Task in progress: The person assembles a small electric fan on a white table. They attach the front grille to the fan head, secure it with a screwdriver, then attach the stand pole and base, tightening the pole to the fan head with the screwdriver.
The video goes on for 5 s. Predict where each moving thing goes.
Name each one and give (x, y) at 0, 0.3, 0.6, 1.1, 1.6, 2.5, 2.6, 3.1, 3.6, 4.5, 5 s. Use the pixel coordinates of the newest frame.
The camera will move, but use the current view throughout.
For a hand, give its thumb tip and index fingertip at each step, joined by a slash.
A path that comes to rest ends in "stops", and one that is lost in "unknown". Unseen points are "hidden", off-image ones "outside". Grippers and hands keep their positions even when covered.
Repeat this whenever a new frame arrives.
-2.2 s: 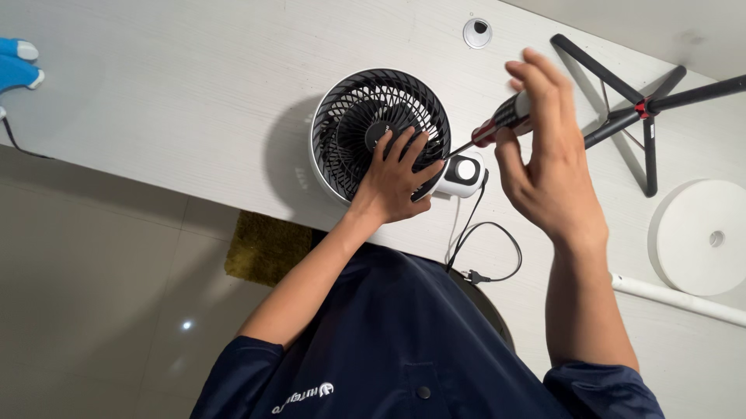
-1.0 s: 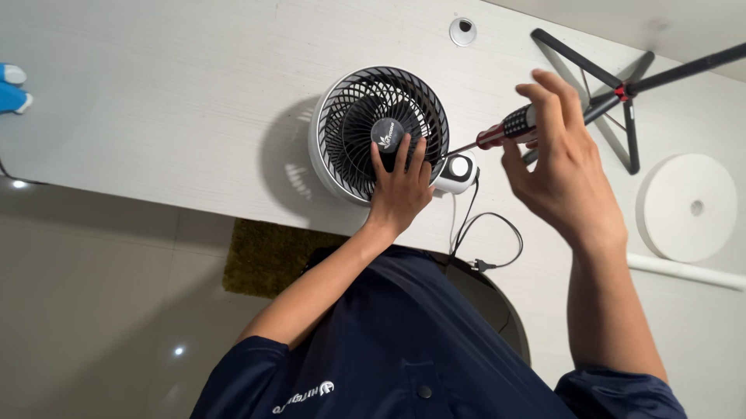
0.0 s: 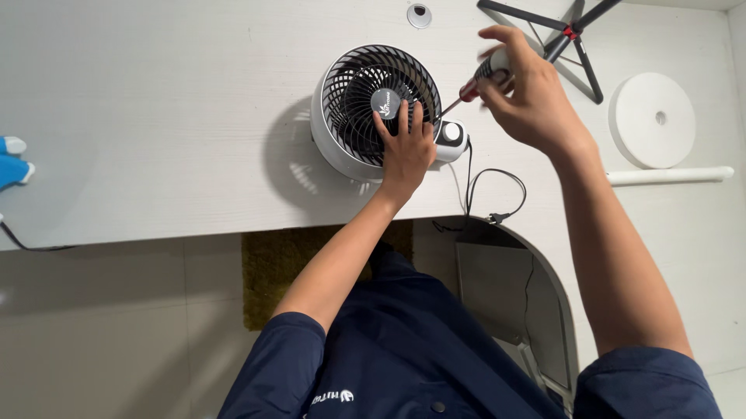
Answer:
flag-patterned screwdriver: (476, 85) (481, 81) (487, 88) (496, 83) (496, 87) (492, 94) (491, 98) (497, 110) (557, 200) (544, 279) (539, 284)
left hand: (429, 140)/(421, 133) (432, 143)/(422, 129) (436, 145)/(425, 129) (434, 149)/(421, 132) (433, 149)/(420, 132) (430, 153)/(416, 135) (427, 154)/(415, 136) (420, 156)/(410, 139) (428, 173)/(427, 144) (479, 235)/(478, 223) (445, 215)/(437, 216)
right hand: (486, 84)/(485, 52) (480, 49)/(512, 41) (484, 80)/(487, 34) (485, 81)/(508, 41) (486, 91)/(498, 46) (474, 84)/(513, 64) (474, 87)/(512, 69) (484, 99)/(517, 80) (595, 197)/(594, 207) (560, 260)/(572, 270) (575, 241)/(580, 253)

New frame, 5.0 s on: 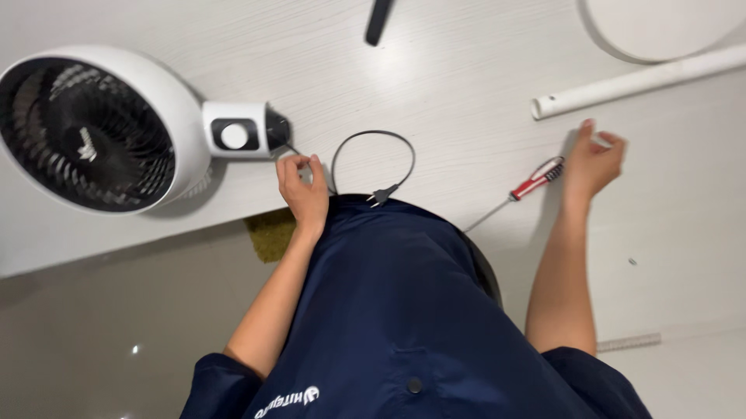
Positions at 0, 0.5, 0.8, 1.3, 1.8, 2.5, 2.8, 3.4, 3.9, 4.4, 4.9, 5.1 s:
black and white fan head: (107, 130) (107, 130) (115, 124) (99, 138) (108, 136) (130, 142) (139, 144) (157, 143) (176, 128) stops
flag-patterned screwdriver: (522, 190) (522, 190) (522, 190) (522, 190) (522, 190) (522, 190) (522, 190) (522, 190) (522, 190) (538, 209) (575, 328) (572, 335)
white stand pole: (659, 77) (615, 116) (549, 116) (421, 103) (431, 90) (420, 104) (422, 108) (440, 106) stops
left hand: (314, 158)/(309, 160) (304, 159)/(290, 120) (266, 147)/(280, 112) (273, 149)/(260, 96) (274, 150)/(268, 101) (275, 141)/(275, 101) (276, 136)/(277, 103) (297, 158)/(296, 100) (346, 149)/(340, 116) (477, 205)/(484, 187) (606, 266)/(628, 250) (605, 253)/(608, 251)
right hand: (592, 118)/(609, 133) (577, 115)/(573, 124) (484, 121)/(476, 120) (343, 106)/(356, 102) (326, 109)/(355, 99) (315, 111)/(340, 106) (319, 113)/(348, 107) (353, 136)/(371, 131) (508, 188)/(537, 192) (538, 205)/(553, 206) (588, 328)/(594, 334) (585, 337)/(593, 340)

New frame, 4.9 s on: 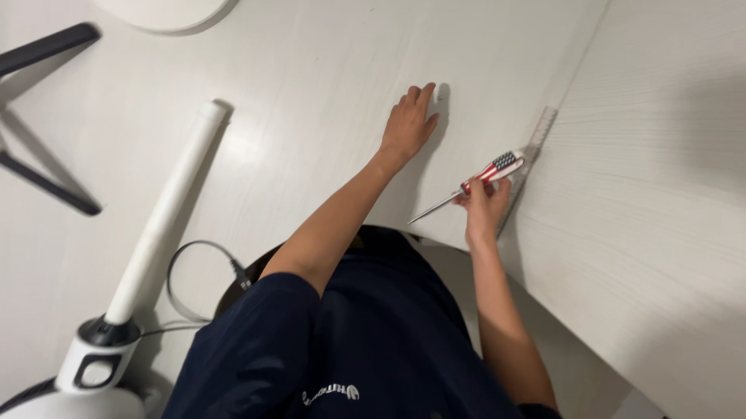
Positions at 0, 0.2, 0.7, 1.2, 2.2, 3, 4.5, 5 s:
flag-patterned screwdriver: (472, 185) (476, 193) (441, 139) (269, 219) (96, 271) (144, 289) (142, 292) (113, 250)
small metal screw: (437, 98) (411, 115) (337, 163) (197, 293) hidden hidden hidden hidden
left hand: (433, 118)/(429, 89) (431, 101)/(431, 96) (331, 158)/(340, 151) (187, 277)/(191, 262) (71, 345)/(85, 347) (84, 308)/(87, 307) (127, 328)/(132, 330) (102, 321)/(111, 312)
right hand: (474, 179)/(485, 175) (480, 188)/(490, 180) (446, 137)/(463, 125) (257, 228)/(271, 196) (94, 297)/(68, 266) (148, 316)/(131, 311) (115, 297)/(108, 274) (74, 249)/(85, 238)

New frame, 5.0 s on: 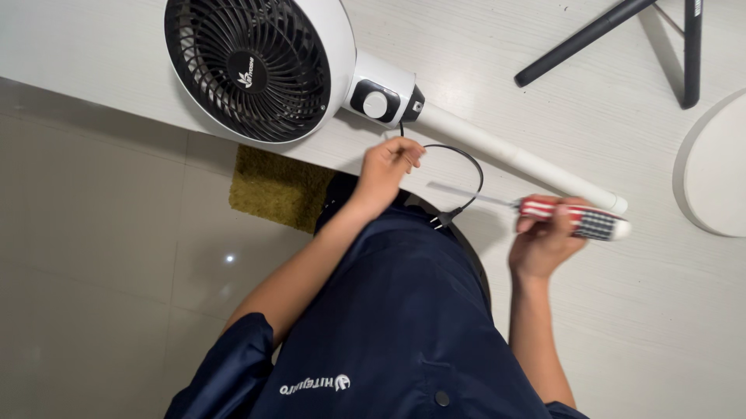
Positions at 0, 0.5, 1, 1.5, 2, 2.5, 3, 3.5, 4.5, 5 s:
flag-patterned screwdriver: (536, 209) (550, 192) (525, 179) (445, 139) (443, 137) (445, 138) (441, 139) (502, 132) (447, 122) (423, 115)
left hand: (422, 151)/(425, 154) (419, 149)/(427, 144) (414, 133)/(414, 124) (410, 127)/(402, 102) (407, 128)/(418, 105) (413, 139)/(416, 114) (414, 133)/(415, 126) stops
right hand: (561, 203)/(561, 203) (581, 188)/(580, 191) (542, 166)/(548, 168) (416, 126)/(419, 124) (420, 128)/(418, 131) (421, 126)/(424, 132) (418, 127)/(421, 133) (511, 114)/(555, 94) (437, 102)/(495, 87) (418, 115)/(450, 86)

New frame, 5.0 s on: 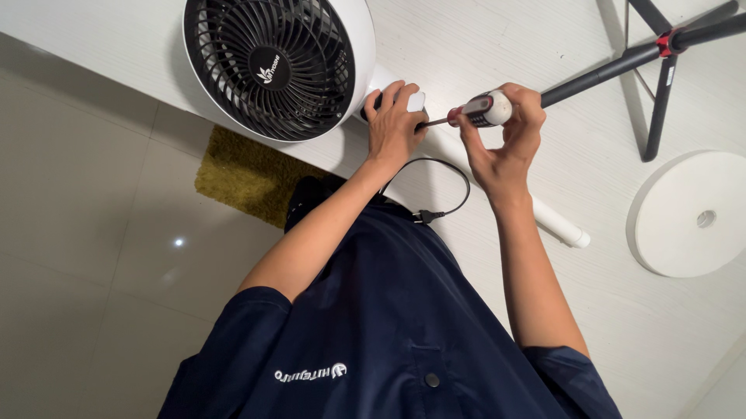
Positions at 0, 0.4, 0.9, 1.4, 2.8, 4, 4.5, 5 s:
flag-patterned screwdriver: (466, 114) (465, 113) (464, 116) (465, 111) (460, 112) (460, 110) (454, 107) (432, 105)
small metal screw: hidden hidden hidden hidden hidden hidden (416, 122) (391, 119)
left hand: (425, 132)/(422, 128) (425, 132)/(424, 128) (427, 133)/(426, 128) (430, 131)/(428, 127) (434, 126)/(433, 123) (440, 119)/(437, 114) (438, 142)/(413, 137) (428, 117)/(428, 115)
right hand: (456, 114)/(505, 90) (470, 122)/(492, 82) (451, 120)/(470, 93) (465, 103)/(492, 100) (457, 116)/(473, 91) (454, 118)/(461, 76) (449, 116)/(456, 71) (432, 111)/(433, 76)

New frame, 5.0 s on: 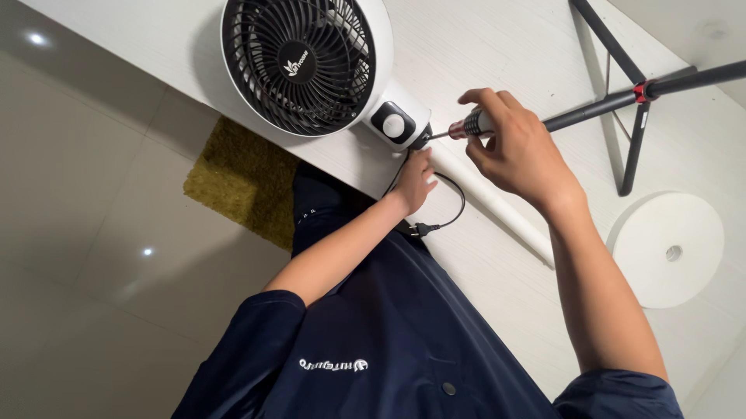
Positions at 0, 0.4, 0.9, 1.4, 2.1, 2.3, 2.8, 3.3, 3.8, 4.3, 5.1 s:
flag-patterned screwdriver: (464, 129) (467, 137) (469, 138) (475, 139) (474, 138) (475, 140) (475, 143) (473, 148) (472, 143) (478, 142) (467, 139)
small metal screw: (425, 137) (429, 144) (432, 145) (432, 147) (429, 148) (432, 147) (435, 148) (435, 149) (433, 149) (433, 150) hidden
right hand: (464, 134)/(468, 104) (467, 145)/(479, 112) (467, 141)/(480, 130) (468, 141)/(486, 122) (471, 127)/(501, 119) (481, 148)/(483, 117) (480, 153)/(490, 128) (480, 157)/(479, 134) (481, 152)/(484, 119) (490, 152)/(495, 113) (465, 131)/(490, 128)

